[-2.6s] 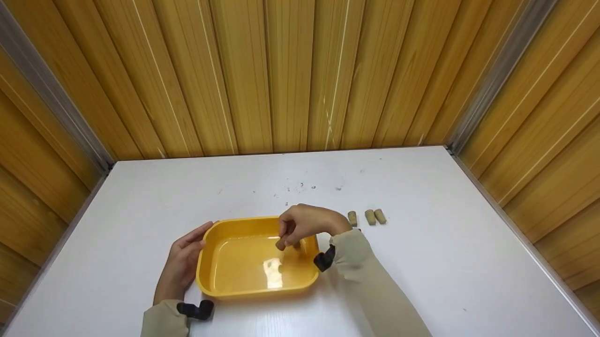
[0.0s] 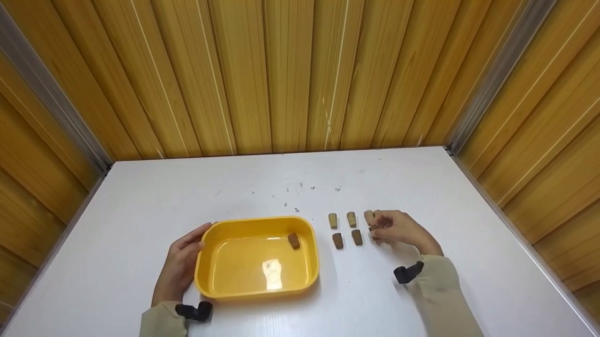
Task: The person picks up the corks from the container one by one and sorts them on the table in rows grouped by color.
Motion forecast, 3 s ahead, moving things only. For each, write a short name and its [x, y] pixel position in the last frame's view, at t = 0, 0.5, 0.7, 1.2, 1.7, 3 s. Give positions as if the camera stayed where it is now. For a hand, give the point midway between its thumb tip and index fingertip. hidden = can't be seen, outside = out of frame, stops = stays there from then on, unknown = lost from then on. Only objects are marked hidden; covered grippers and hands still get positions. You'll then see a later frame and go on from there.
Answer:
right hand: [379, 234] [379, 235] [378, 236] [377, 235] [377, 229] [316, 219]

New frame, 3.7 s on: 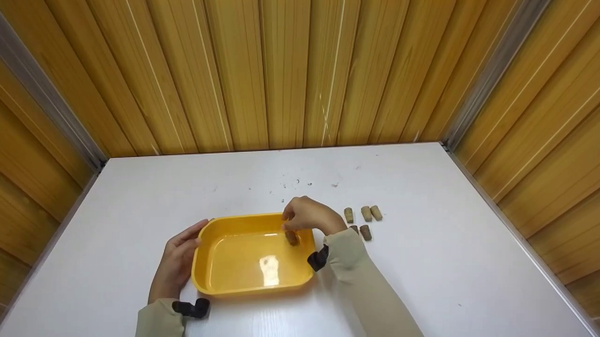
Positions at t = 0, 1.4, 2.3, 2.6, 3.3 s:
dark brown cork: [292, 237] [283, 242] [281, 247] [279, 245] [286, 230]
right hand: [287, 228] [287, 247] [287, 255] [284, 252] [290, 238]

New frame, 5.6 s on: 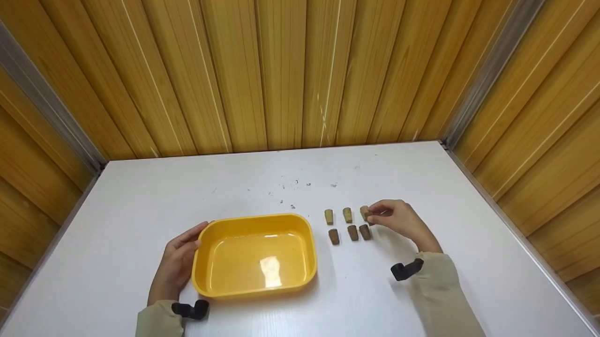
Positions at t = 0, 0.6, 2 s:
dark brown cork: [369, 218] [378, 225] [381, 229]
right hand: [373, 218] [382, 224] [383, 226]

